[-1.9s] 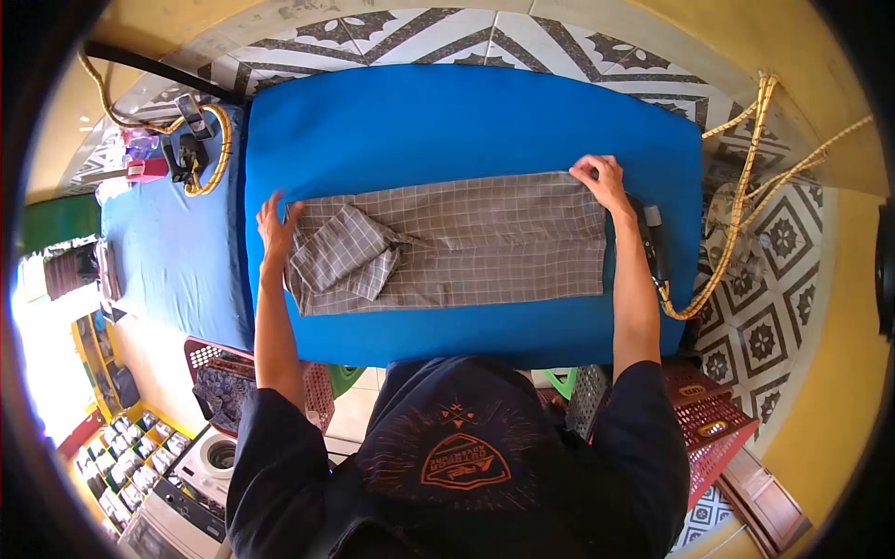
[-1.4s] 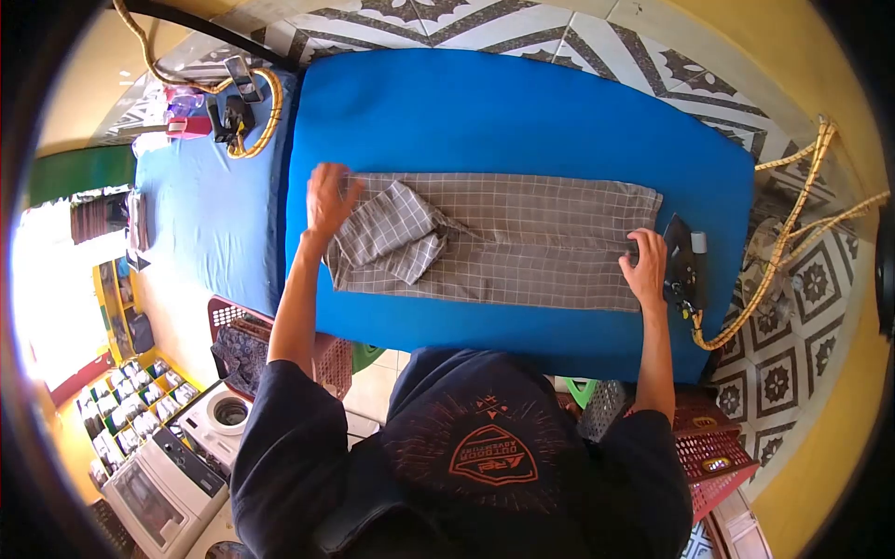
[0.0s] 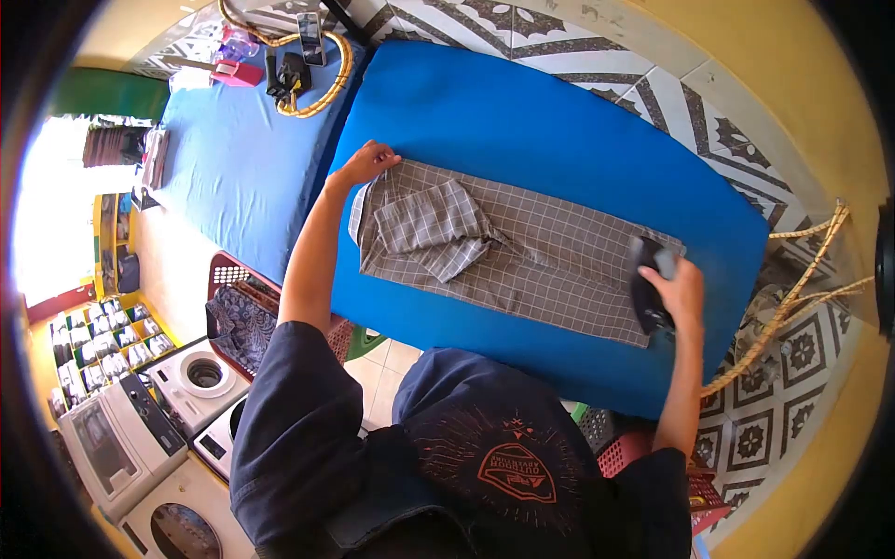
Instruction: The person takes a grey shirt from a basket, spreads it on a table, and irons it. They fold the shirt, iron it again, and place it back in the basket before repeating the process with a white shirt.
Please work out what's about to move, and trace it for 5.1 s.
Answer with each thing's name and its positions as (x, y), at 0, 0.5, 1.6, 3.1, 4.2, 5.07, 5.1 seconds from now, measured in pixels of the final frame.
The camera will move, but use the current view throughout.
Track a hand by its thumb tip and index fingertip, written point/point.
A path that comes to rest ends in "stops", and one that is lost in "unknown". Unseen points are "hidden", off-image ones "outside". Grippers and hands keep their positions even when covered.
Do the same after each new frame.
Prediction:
grey checked shirt: (510, 252) (506, 241) (530, 259) (464, 239) (563, 257) (558, 251) (558, 251)
black steam iron: (653, 286) (597, 249) (696, 310) (696, 310) (692, 308) (563, 204) (561, 201)
left hand: (398, 158)/(389, 157) (397, 158)/(387, 157) (644, 363)/(656, 346) (529, 216)/(529, 200) (481, 290)/(470, 290) (473, 294)/(459, 301) (473, 293)/(459, 300)
right hand: (643, 270)/(665, 263) (589, 224)/(611, 217) (651, 336)/(651, 315) (505, 310)/(520, 315) (702, 299)/(724, 305) (536, 189)/(554, 169) (534, 186)/(553, 168)

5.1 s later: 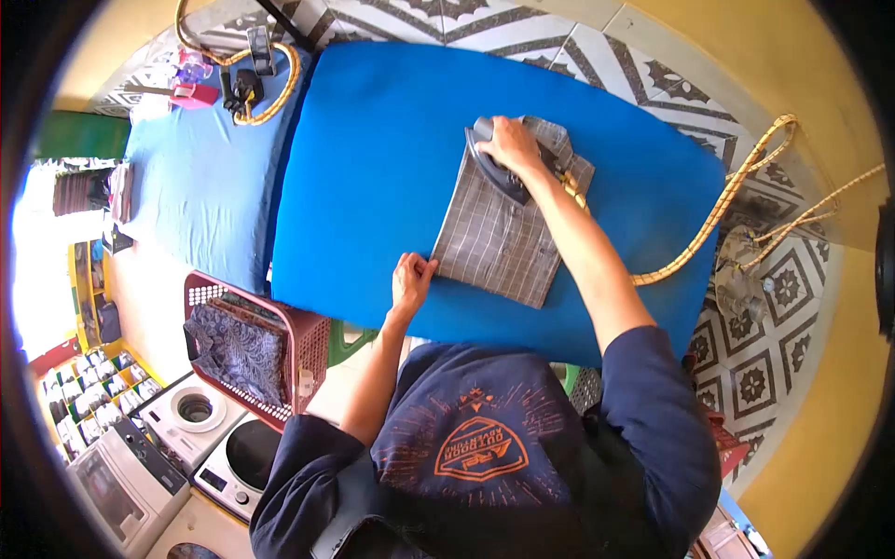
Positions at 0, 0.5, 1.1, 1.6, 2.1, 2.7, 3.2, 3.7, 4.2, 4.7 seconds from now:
grey checked shirt: (509, 217) (509, 217) (509, 217) (509, 217) (509, 217) (517, 215) (290, 335) (217, 366) (228, 352) (228, 352)
black steam iron: (506, 162) (497, 237) (536, 281) (590, 174) (541, 279) (639, 283) stops
left hand: (435, 263)/(422, 272) (418, 241)/(417, 244) (491, 177)/(492, 146) (497, 160)/(499, 132) (476, 243)/(477, 212) (458, 222)/(451, 219) (236, 352)/(242, 340) (225, 411)/(229, 408) (221, 365)/(203, 363) (218, 294)/(207, 285)
right hand: (477, 149)/(493, 132) (460, 246)/(470, 224) (522, 257)/(543, 259) (593, 142)/(615, 157) (530, 259)/(552, 256) (560, 256)/(583, 251) (285, 314)/(295, 282) (225, 348)/(226, 333) (264, 350)/(259, 333) (653, 519)/(657, 515)

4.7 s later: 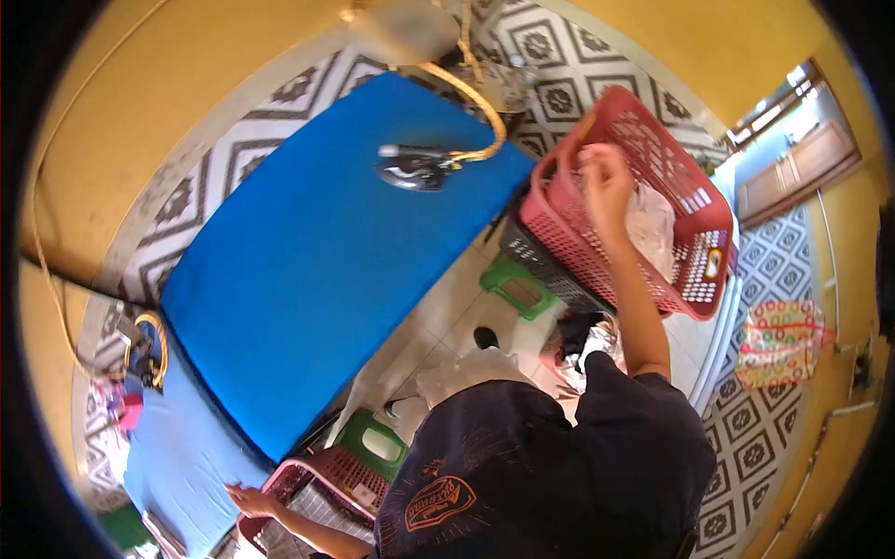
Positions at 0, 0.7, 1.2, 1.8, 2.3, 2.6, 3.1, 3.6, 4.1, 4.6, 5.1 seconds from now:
black steam iron: (414, 168) (414, 168) (404, 163) (391, 158) (386, 124) (381, 127) (381, 127) (381, 127) (381, 127) (381, 127) (394, 140)
white short-sleeved shirt: (643, 224) (706, 141) (492, 204) (346, 262) (359, 254) (364, 269) (315, 260) (295, 273) (377, 318) (390, 332) (390, 335)
left hand: (232, 481)/(224, 486) (656, 166)/(655, 145) unknown
right hand: (582, 163)/(583, 160) (753, 89)/(729, 85) unknown

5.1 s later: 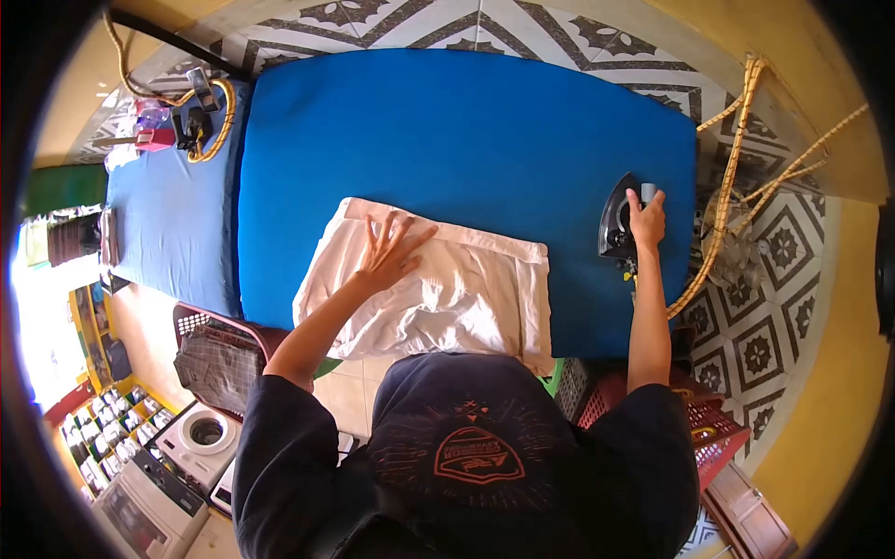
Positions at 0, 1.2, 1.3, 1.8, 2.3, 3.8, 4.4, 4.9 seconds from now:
black steam iron: (625, 221) (372, 206) (379, 209) (602, 261) (628, 260) stops
white short-sleeved shirt: (434, 291) (434, 291) (434, 291) (434, 291) (446, 301) (411, 325) (419, 281) (419, 281)
left hand: (418, 257)/(433, 227) (286, 166)/(302, 136) (302, 149)/(320, 115) (393, 226)/(395, 201) (415, 370)/(416, 349) (265, 333)/(266, 315) (517, 256)/(535, 231) (346, 208)/(349, 187)
right hand: (632, 187)/(656, 187) (330, 218)/(338, 200) (330, 215)/(342, 197) (591, 251)/(611, 238) (364, 335)/(361, 324) (575, 326)/(567, 290) (544, 253)/(561, 235) (620, 225)/(643, 217)

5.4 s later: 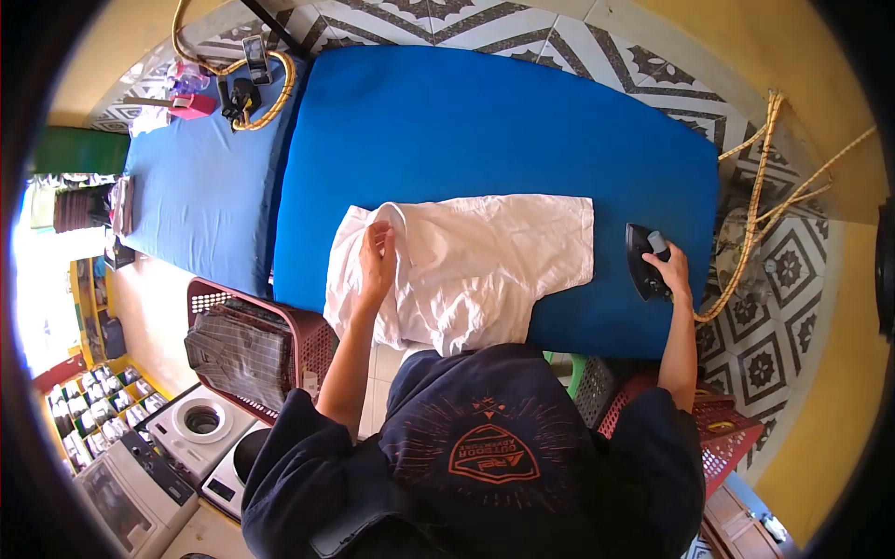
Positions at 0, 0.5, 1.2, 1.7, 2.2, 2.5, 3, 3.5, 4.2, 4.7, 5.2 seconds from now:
black steam iron: (649, 261) (620, 246) (577, 229) (492, 218) (646, 264) (674, 293) (674, 293) (648, 258) (539, 299) (566, 221) (551, 239)
white short-sleeved shirt: (454, 273) (456, 270) (451, 268) (447, 269) (460, 264) (434, 218) (491, 111) (464, 176) (457, 171) (449, 170) (444, 168)
left hand: (391, 233)/(388, 226) (414, 210)/(401, 215) (398, 204)/(398, 226) (394, 204)/(391, 217) (385, 202)/(397, 218) (337, 111)/(336, 114) (349, 193)/(347, 175) (380, 257)/(384, 249) (360, 246)/(373, 234) (345, 239)/(363, 227) (339, 236)/(357, 226)
right hand: (643, 254)/(659, 241) (612, 230)/(629, 216) (561, 217)/(577, 200) (478, 199)/(505, 190) (624, 232)/(643, 223) (585, 150)/(586, 146) (680, 241)/(682, 235) (645, 241)/(669, 236) (515, 298)/(531, 279) (543, 207)/(566, 201) (529, 220)/(551, 221)

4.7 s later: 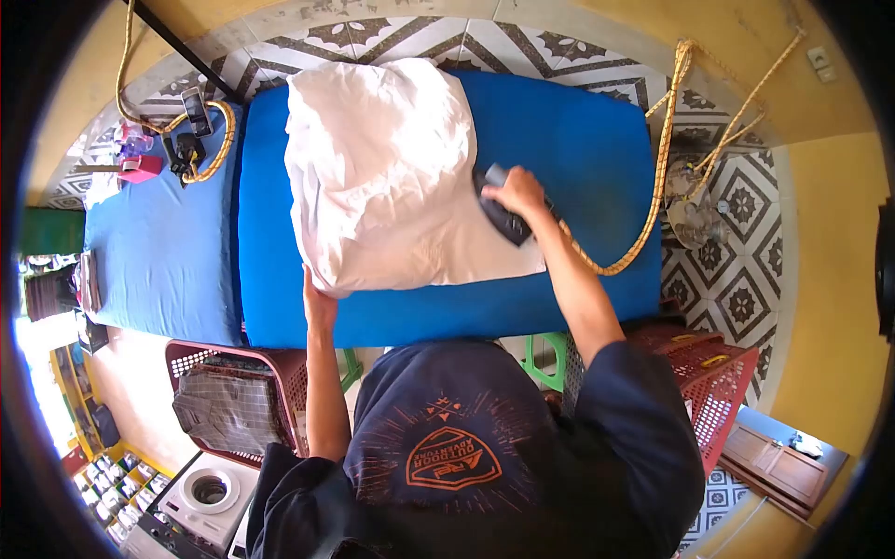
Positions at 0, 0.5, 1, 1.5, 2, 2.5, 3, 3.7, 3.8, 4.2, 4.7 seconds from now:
black steam iron: (509, 204) (499, 225) (460, 281) (593, 225) (612, 207) (612, 207) (612, 207) (612, 207) (612, 207) (612, 207) (601, 207)
white short-sleeved shirt: (392, 184) (386, 184) (398, 176) (391, 185) (407, 245) (300, 446) (401, 520) (466, 283) (470, 274) stops
left hand: (306, 265)/(321, 253) (300, 265)/(316, 253) (309, 249)/(316, 238) (304, 238)/(307, 225) (438, 370)/(438, 347) outside outside (467, 231)/(469, 215) (506, 246)/(514, 228) (510, 242)/(522, 219) (430, 227)/(427, 216)
right hand: (485, 196)/(506, 187) (474, 211)/(496, 208) (435, 283)/(450, 269) (581, 207)/(600, 198) (342, 332)/(329, 336) (289, 470)/(283, 471) (623, 456)/(610, 421) (551, 231)/(559, 220) (555, 239)/(568, 226) (546, 239)/(550, 218) (594, 189)/(610, 181)

